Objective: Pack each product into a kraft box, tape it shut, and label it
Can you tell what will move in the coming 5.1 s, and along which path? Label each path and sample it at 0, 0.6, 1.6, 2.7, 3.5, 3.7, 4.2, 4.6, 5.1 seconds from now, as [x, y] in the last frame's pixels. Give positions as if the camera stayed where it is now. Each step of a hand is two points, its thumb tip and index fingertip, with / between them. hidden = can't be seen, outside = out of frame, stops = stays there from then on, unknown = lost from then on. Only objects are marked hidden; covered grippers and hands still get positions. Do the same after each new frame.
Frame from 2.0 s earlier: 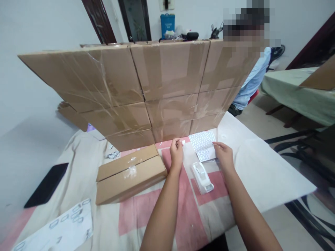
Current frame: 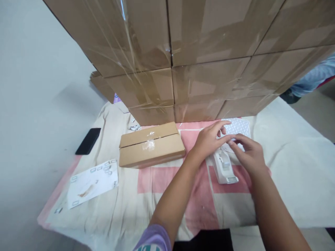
small white label sticker: [230, 140] [185, 138] [178, 148] [178, 145] stops
left hand: [233, 135]/[232, 125] [159, 131]/[155, 131] [157, 134]/[155, 135] stops
right hand: [228, 142]/[228, 142] [191, 141]/[190, 142] [180, 151]/[176, 151] [182, 147]/[176, 143] [181, 148]/[175, 147] [183, 146]/[178, 145] [179, 148]/[176, 148] [180, 146]/[177, 146] [181, 146]/[176, 147]

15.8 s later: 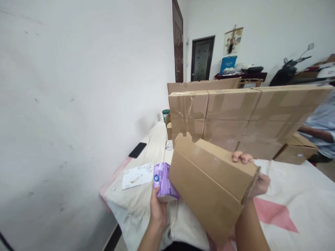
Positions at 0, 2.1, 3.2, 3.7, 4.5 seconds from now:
kraft box with tabbed flaps: [212, 185] [189, 181] [187, 188] [183, 178] [190, 179]
purple tissue pack: [165, 181] [181, 168] [187, 182] [189, 181] [197, 186]
left hand: [160, 185]/[161, 179] [188, 178]/[179, 157] [192, 174]/[175, 157] [189, 182]/[183, 165] [179, 173]/[178, 169]
right hand: [258, 170]/[241, 163] [202, 167]/[199, 166] [201, 168]/[198, 168] [202, 168]/[196, 164] [211, 163]/[200, 158]

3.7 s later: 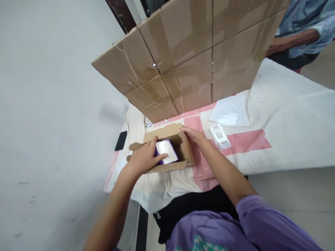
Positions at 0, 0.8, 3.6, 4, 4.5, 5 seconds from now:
kraft box with tabbed flaps: [162, 150] [163, 152] [163, 153] [167, 142] stops
purple tissue pack: [166, 151] [170, 137] stops
left hand: [165, 153]/[157, 139] [148, 152]/[150, 147] [172, 163]/[172, 148] [169, 147]/[169, 133] [168, 148]/[167, 138] [170, 149]/[167, 139]
right hand: [177, 132]/[173, 131] [178, 126]/[171, 124] [179, 125]/[179, 133] [247, 136]/[243, 144] [230, 141]/[224, 141] [224, 145]/[222, 141]

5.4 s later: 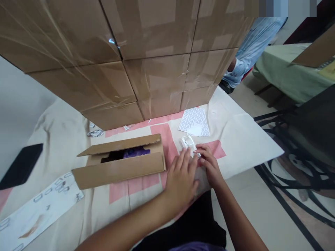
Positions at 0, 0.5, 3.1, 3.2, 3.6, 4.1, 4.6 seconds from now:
white tape dispenser: [190, 146] [189, 148] hidden [193, 155] stops
left hand: [195, 178]/[196, 156] [190, 161]/[186, 142] unknown
right hand: [199, 159]/[194, 153] [202, 155]/[194, 154] [194, 163]/[196, 170] [194, 163]/[198, 171] [193, 165]/[202, 177] stops

